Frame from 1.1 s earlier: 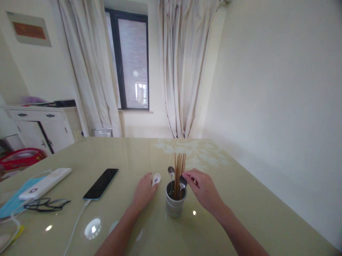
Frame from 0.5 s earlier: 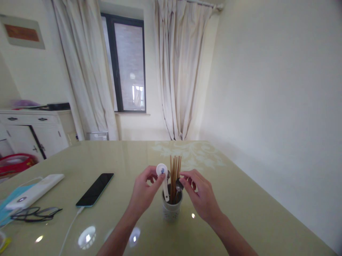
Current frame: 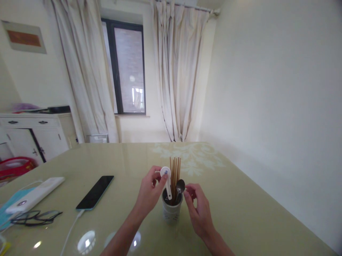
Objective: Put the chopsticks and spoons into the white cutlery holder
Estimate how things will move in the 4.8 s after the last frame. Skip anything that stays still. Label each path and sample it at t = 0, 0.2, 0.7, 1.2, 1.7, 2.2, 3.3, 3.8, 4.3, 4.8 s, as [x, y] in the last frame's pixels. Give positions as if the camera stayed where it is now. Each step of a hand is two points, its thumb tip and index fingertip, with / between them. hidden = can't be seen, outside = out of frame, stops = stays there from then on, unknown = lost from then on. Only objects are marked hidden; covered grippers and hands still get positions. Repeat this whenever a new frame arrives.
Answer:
white cutlery holder: [172, 207] [172, 207] [173, 206] [181, 195] [207, 175] [209, 173] [209, 173] [204, 174] [161, 176] [153, 180]
white ceramic spoon: [167, 180] [168, 186] [169, 198] [175, 207] stops
left hand: [167, 174]/[164, 176] [168, 179]/[166, 183] [168, 190]/[167, 182] [163, 189]/[164, 185] [165, 192]/[160, 201] [165, 192]/[158, 203] [161, 186]/[159, 199] [160, 185]/[159, 198] [159, 193]/[154, 178] [155, 186]/[149, 174]
right hand: [186, 192]/[184, 189] [174, 206]/[180, 191] [168, 213]/[172, 191] [178, 201]/[180, 185] [203, 175]/[208, 171] [203, 169]/[214, 162] [203, 168]/[218, 167] [198, 171]/[206, 169] [154, 179]/[164, 170] [159, 187]/[167, 168]

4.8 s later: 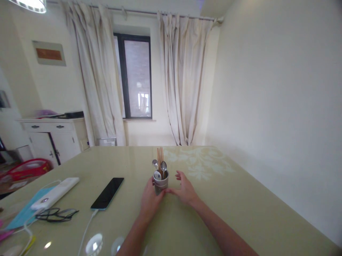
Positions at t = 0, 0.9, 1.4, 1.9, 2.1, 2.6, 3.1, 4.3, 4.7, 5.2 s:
white cutlery holder: [161, 183] hidden hidden [187, 225] [187, 224] [189, 223] [189, 223] [188, 222] [179, 213] [173, 206]
bunch of wooden chopsticks: [160, 161] [160, 161] [160, 161] [192, 186] [192, 184] [195, 178] [193, 175] [191, 182] [183, 176] [142, 148]
right hand: [167, 191]/[175, 172] [194, 179]/[185, 183] [197, 183]/[184, 186] [187, 175]/[192, 188] [182, 170]/[193, 179] [182, 165]/[194, 174] [183, 167]/[193, 176] [184, 239]/[184, 206] [178, 228]/[175, 194] [172, 217]/[170, 193]

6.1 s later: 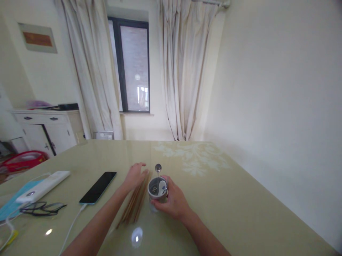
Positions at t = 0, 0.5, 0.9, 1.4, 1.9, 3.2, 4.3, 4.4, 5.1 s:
white cutlery holder: [158, 195] [157, 195] [157, 194] [156, 194] [158, 191] [161, 179] [166, 179] [166, 179] [169, 180]
large metal spoon: [182, 194] [182, 194] [182, 194] [182, 194] [182, 194] [182, 194] [138, 187] [140, 189] [143, 189]
small thin metal spoon: [158, 175] [150, 165] [128, 183] [127, 191] hidden [123, 198] hidden hidden [138, 177]
white ceramic spoon: [162, 188] [162, 188] [162, 188] [162, 188] [162, 183] [134, 188] hidden hidden [139, 182]
bunch of wooden chopsticks: [135, 199] [135, 199] [135, 199] [135, 199] [135, 199] [135, 199] [135, 199] [135, 199] [146, 192]
left hand: [149, 168]/[147, 168] [148, 154]/[147, 155] [141, 170]/[134, 170] [139, 174]/[138, 174] [160, 172]/[163, 174] [141, 173]/[137, 175] [145, 170]/[143, 171] [145, 170]/[143, 172] [142, 197]/[144, 182]
right hand: [153, 203]/[158, 179] [154, 204]/[157, 181] [153, 203]/[157, 180] [153, 203]/[158, 177] [155, 195]/[160, 178] [158, 184]/[164, 170] [162, 182]/[169, 170] [163, 182]/[169, 169] [165, 185]/[170, 173]

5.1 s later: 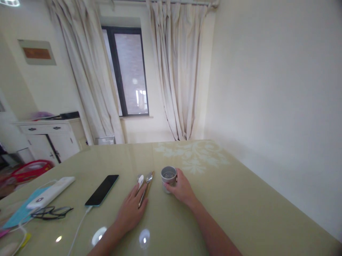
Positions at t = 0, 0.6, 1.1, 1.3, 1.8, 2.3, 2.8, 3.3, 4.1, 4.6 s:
white cutlery holder: [169, 179] [177, 179] [179, 182] stops
large metal spoon: [145, 189] [163, 179] [165, 185] [161, 187] [152, 191] hidden hidden hidden hidden hidden
small thin metal spoon: [139, 178] hidden hidden hidden [151, 175] [153, 175] [144, 184] stops
white ceramic spoon: [141, 182] [159, 173] [158, 174] [157, 175] [154, 176] stops
bunch of wooden chopsticks: [146, 191] [160, 182] [159, 177] [156, 183] [153, 183] [153, 183] [153, 183] hidden hidden hidden
wooden chopstick: hidden hidden hidden hidden [168, 189] [168, 189] [169, 175] [184, 162] [181, 160] [179, 163]
left hand: [145, 197]/[146, 183] [162, 187]/[164, 176] [163, 185]/[162, 188] [157, 178]/[157, 182] [147, 180]/[147, 182] [155, 179]/[156, 181] [166, 184]/[166, 187] [176, 166]/[176, 166] [168, 176]/[167, 178] [169, 173]/[167, 176]
right hand: [166, 184]/[171, 172] [175, 184]/[177, 172] [178, 190]/[177, 174] [178, 190]/[177, 174] [180, 189]/[180, 173] [181, 189]/[180, 174] [179, 187]/[178, 173] [187, 159]/[184, 156] [178, 155]/[178, 164] [177, 156]/[178, 166]

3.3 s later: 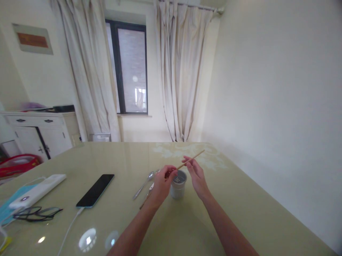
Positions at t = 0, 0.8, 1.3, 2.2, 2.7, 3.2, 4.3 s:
wooden chopstick: hidden hidden [160, 184] [190, 155] [182, 163] [180, 166] hidden
wooden chopstick: hidden hidden hidden hidden hidden [160, 184] [184, 162]
left hand: [175, 169]/[175, 168] [165, 178]/[164, 180] [166, 175]/[164, 177] [163, 170]/[164, 172] [163, 180]/[162, 180] [163, 173]/[162, 175] [163, 178]/[163, 179]
right hand: [187, 161]/[184, 159] [177, 157]/[176, 166] [177, 158]/[177, 168] [191, 145]/[189, 149] [182, 156]/[182, 163] [183, 154]/[185, 164] [184, 153]/[182, 154]

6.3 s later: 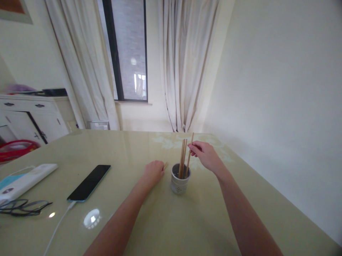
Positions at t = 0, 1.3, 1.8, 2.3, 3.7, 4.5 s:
white ceramic spoon: [154, 179] [154, 179] [154, 179] [154, 179] [159, 167] [159, 167]
wooden chopstick: hidden [178, 163] [193, 153] [188, 158] hidden hidden
left hand: [161, 172]/[162, 172] [183, 152]/[179, 156] [160, 172]/[160, 172] [158, 173]/[159, 172] [156, 169]/[157, 166] [156, 170]/[157, 165]
right hand: [190, 145]/[189, 150] [182, 143]/[181, 148] [196, 139]/[197, 143] [191, 147]/[190, 156] [194, 141]/[194, 147] [188, 153]/[190, 160]

